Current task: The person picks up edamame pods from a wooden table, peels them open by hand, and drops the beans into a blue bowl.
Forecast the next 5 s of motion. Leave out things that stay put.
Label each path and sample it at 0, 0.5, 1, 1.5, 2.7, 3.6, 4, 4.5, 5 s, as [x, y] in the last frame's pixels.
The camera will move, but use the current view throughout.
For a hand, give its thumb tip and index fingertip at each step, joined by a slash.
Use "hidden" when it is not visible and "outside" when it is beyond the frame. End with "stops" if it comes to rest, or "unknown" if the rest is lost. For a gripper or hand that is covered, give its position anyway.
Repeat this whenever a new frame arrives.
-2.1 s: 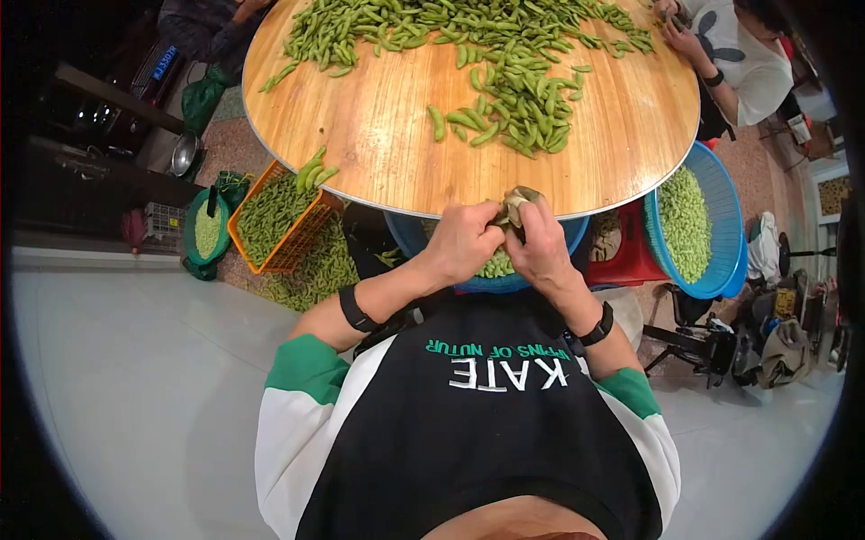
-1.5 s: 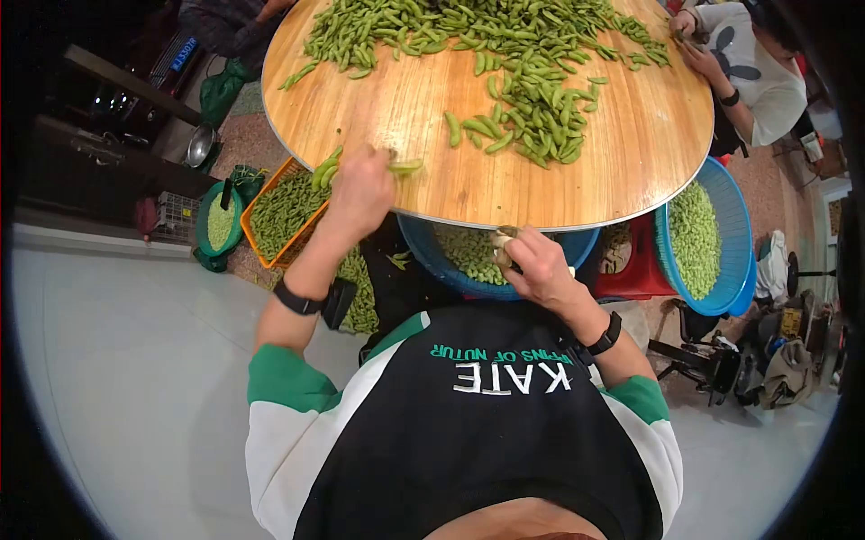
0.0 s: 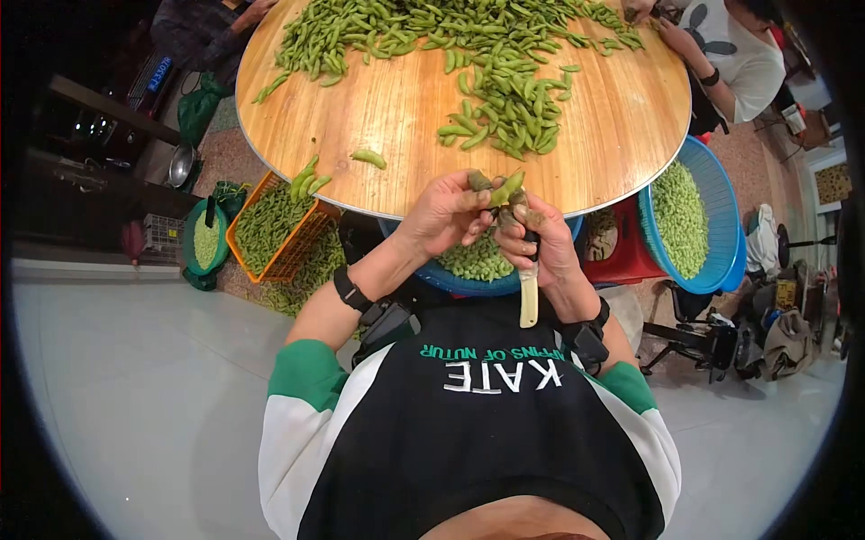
small knife with cream handle: [528, 279] [528, 285] [521, 279] [532, 222] [529, 239] [524, 218] [521, 262] [521, 267] [530, 277]
green edamame pod: [507, 189] [505, 188] [511, 178] [506, 208] [496, 239] [423, 179] [394, 156] stops
green edamame pod: [454, 131] [454, 131] [454, 131] [454, 131] [454, 131] [457, 120] [500, 173] [498, 183] [498, 192]
left hand: [486, 197]/[491, 191] [489, 205]/[484, 195] [492, 178]/[494, 192] [491, 222]/[495, 216] [483, 242]/[483, 230] [447, 130]/[453, 125] [480, 178]/[487, 184] [479, 182]/[492, 181] [493, 196]/[499, 184]
right hand: [521, 205]/[512, 209] [522, 207]/[517, 211] [523, 202]/[515, 204] [515, 208]/[518, 182] [515, 233]/[514, 216] [496, 226]/[498, 204] [514, 197]/[497, 185] [509, 205]/[493, 197] [525, 203]/[514, 203]

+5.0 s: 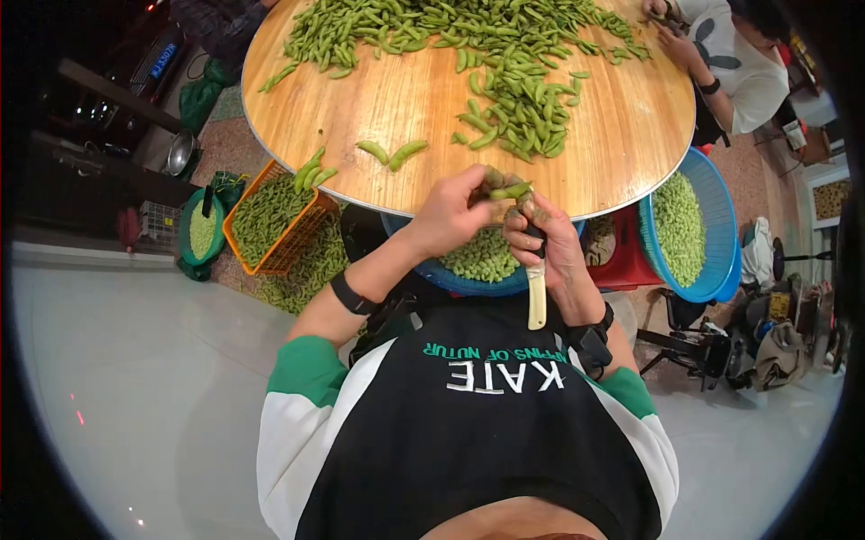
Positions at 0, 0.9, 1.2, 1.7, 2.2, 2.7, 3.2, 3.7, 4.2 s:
small knife with cream handle: [537, 278] [528, 279] [522, 236] [560, 287] [534, 273] [533, 260] [533, 265] [537, 270] [535, 285]
green edamame pod: [510, 192] [503, 188] [507, 200] [534, 222] [396, 138] stops
green edamame pod: [484, 139] [484, 139] [484, 139] [484, 139] [485, 138] [511, 177] [513, 185] [508, 206] [504, 201]
left hand: [504, 196]/[510, 185] [504, 188]/[506, 199] [503, 195]/[518, 198] [515, 228]/[524, 210] [459, 152]/[461, 145] [499, 184]/[498, 182] [502, 190]/[504, 190] [499, 196]/[501, 197] [492, 203]/[499, 192]
right hand: [534, 205]/[524, 204] [514, 216]/[503, 213] [514, 227]/[512, 217] [547, 235]/[531, 212] [514, 228]/[503, 203] [529, 201]/[514, 184] [524, 209]/[510, 198] [522, 220]/[511, 196] [522, 220]/[507, 216]

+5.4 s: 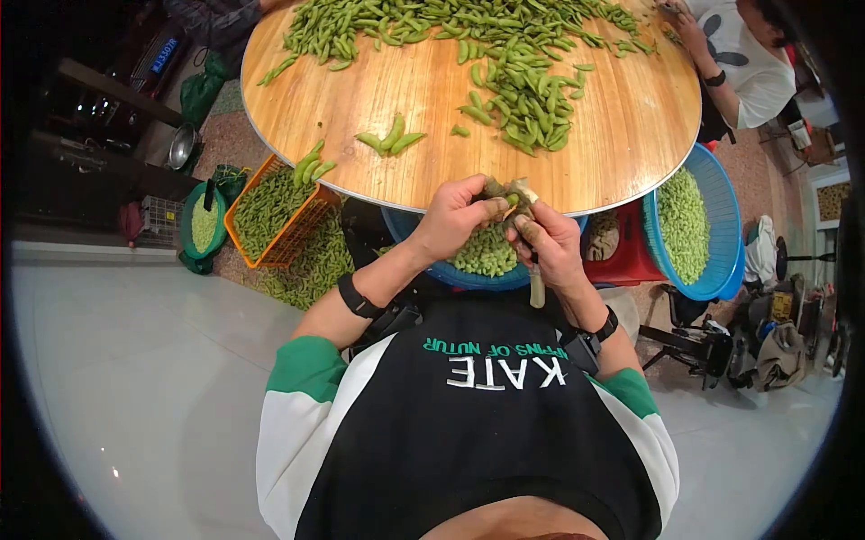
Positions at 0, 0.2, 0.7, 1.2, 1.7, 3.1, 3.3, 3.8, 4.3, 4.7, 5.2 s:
small knife with cream handle: [535, 271] [534, 270] [541, 223] [610, 309] [682, 336] [531, 262] [531, 262] [523, 265] [520, 276] [522, 279] [533, 269]
green edamame pod: [510, 202] [497, 207] [488, 204] hidden hidden [409, 158] stops
short edamame pod: [461, 131] [461, 131] [461, 131] [467, 130] [468, 136] [500, 184] [501, 187] [500, 194] [486, 181] [476, 171] [476, 171]
green edamame pod: hidden hidden hidden hidden hidden [476, 112] [476, 112] [476, 112] [476, 112] [479, 105] [517, 174]
left hand: [504, 203]/[504, 208] [497, 196]/[504, 202] [483, 209]/[482, 201] [453, 133]/[458, 129] [465, 137]/[470, 134] [493, 184]/[495, 184] [491, 188]/[492, 188] [495, 187]/[496, 193] [442, 126]/[452, 119] [466, 112]/[471, 105] [503, 184]/[499, 192]
right hand: [521, 220]/[509, 202] [515, 223]/[507, 198] [525, 222]/[523, 205] [740, 297]/[701, 293] [721, 304]/[711, 313] [518, 195]/[496, 171] [516, 198]/[494, 175] [505, 212]/[490, 188] [522, 213]/[505, 214] [521, 219]/[502, 207] [533, 195]/[510, 179]

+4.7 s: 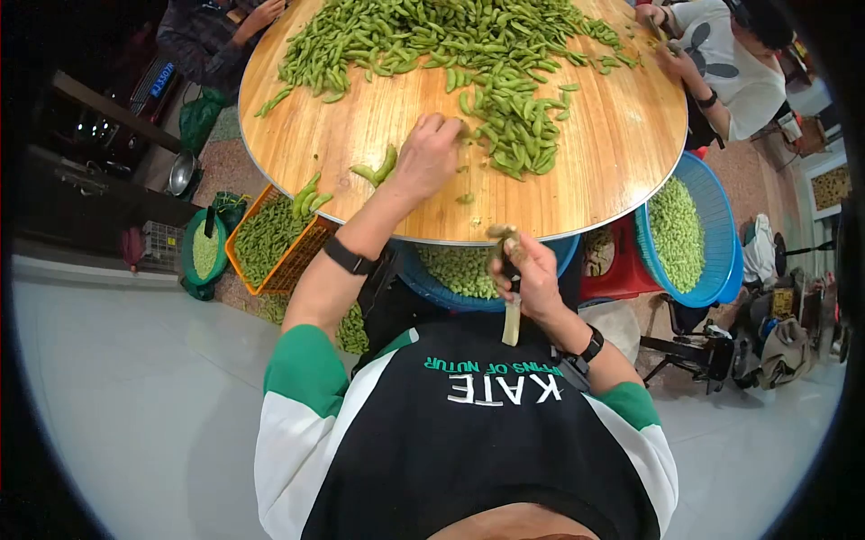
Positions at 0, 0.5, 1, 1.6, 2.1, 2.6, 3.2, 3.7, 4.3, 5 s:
small knife with cream handle: [514, 301] [523, 291] [532, 302] [519, 297] [517, 250] [512, 271] [518, 269] [519, 261] [513, 293] [519, 297]
green edamame pod: [364, 173] [364, 173] [364, 173] [364, 173] [364, 173] [364, 173] [326, 178] stops
green edamame pod: [466, 135] [503, 201] [507, 220] [502, 206] [497, 240] hidden hidden hidden hidden hidden
green edamame pod: hidden [465, 133] [465, 133] [465, 133] [465, 133] [465, 133] [465, 133] [471, 138] [490, 216] [492, 224]
left hand: [454, 142]/[459, 135] [491, 212]/[488, 219] [490, 220]/[499, 224] [485, 217]/[479, 227] [487, 251]/[482, 248] [428, 195]/[428, 180] [397, 150]/[396, 143] [453, 151]/[451, 144] [479, 227]/[482, 228] [477, 222]/[482, 224]
right hand: [510, 244]/[492, 233] [519, 221]/[497, 207] [524, 230]/[508, 230] [519, 222]/[500, 207] [506, 241]/[509, 221] [502, 271]/[503, 260] [502, 263]/[508, 256] [500, 261]/[494, 243] [506, 235]/[485, 214] [508, 234]/[493, 234]

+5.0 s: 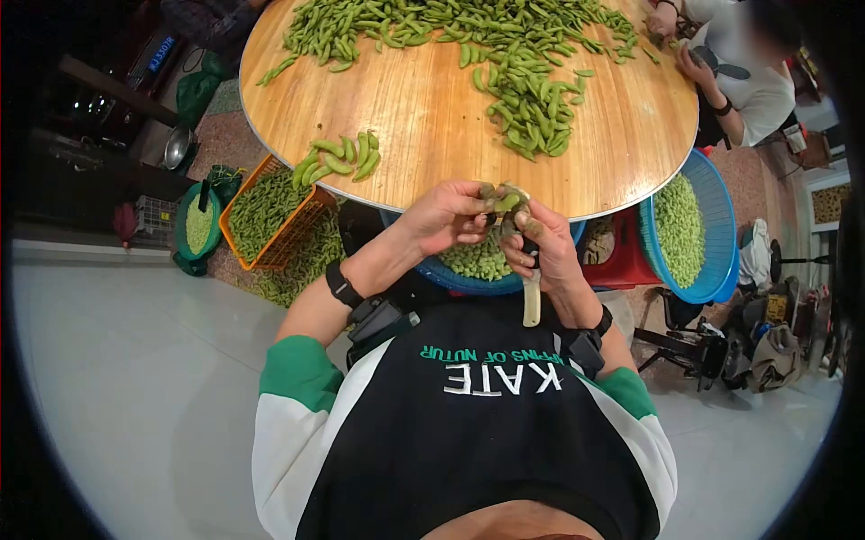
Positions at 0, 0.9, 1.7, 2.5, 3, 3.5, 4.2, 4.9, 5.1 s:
small knife with cream handle: [531, 279] [523, 275] [513, 235] [511, 261] [524, 225] [529, 229] [528, 236] [527, 278] [529, 278]
green edamame pod: [507, 202] [511, 195] [403, 159] hidden hidden hidden hidden hidden hidden
handful of edamame pods: hidden hidden hidden [349, 41] [367, 40] [416, 99] [468, 113] [476, 121] [476, 121]
green edamame pod: hidden hidden hidden hidden hidden hidden hidden [486, 183] [501, 199]
left hand: [490, 200]/[496, 202] [496, 199]/[491, 201] [393, 160]/[391, 149] [328, 127]/[315, 115] [379, 53]/[361, 36] [296, 59]/[282, 55] [475, 77]/[473, 57] [479, 190]/[479, 188] [495, 209]/[496, 207]
right hand: [523, 214]/[507, 213] [514, 214]/[505, 201] [502, 234]/[505, 222] [501, 257]/[498, 239] [521, 228]/[524, 206] [520, 231]/[524, 210] [518, 237]/[521, 214] [515, 221]/[497, 201] [519, 218]/[500, 208]

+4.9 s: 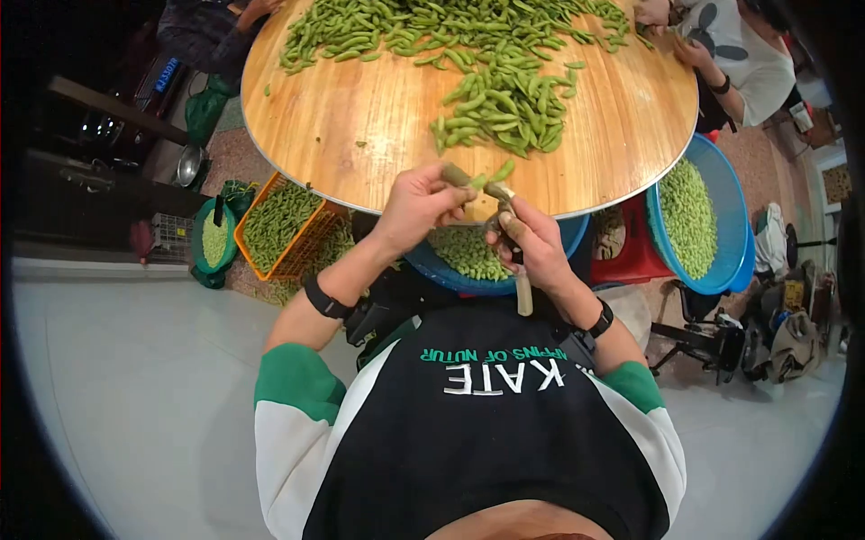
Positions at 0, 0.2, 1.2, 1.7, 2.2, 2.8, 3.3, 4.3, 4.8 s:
small knife with cream handle: [522, 275] [523, 276] [531, 293] [527, 246] [513, 251] [522, 253] [540, 276] [535, 293] [533, 234]
green edamame pod: [474, 184] [490, 198] [497, 213] [500, 226] [497, 242] hidden hidden hidden hidden
green edamame pod: [503, 171] [503, 171] [503, 171] [503, 171] [503, 171] [503, 171] [511, 195] [504, 210] [511, 216]
left hand: [468, 191]/[468, 189] [484, 208]/[486, 206] [486, 221]/[486, 212] [492, 235]/[494, 234] [490, 256]/[490, 249] [456, 216]/[458, 207] [506, 207]/[507, 203] [489, 219]/[484, 213] [495, 230]/[495, 225]
right hand: [506, 219]/[488, 200] [509, 216]/[491, 207] [517, 224]/[502, 221] [505, 235]/[517, 209] [507, 248]/[511, 229] [510, 258]/[506, 234] [530, 209]/[511, 196] [522, 219]/[514, 221] [512, 227]/[522, 201]

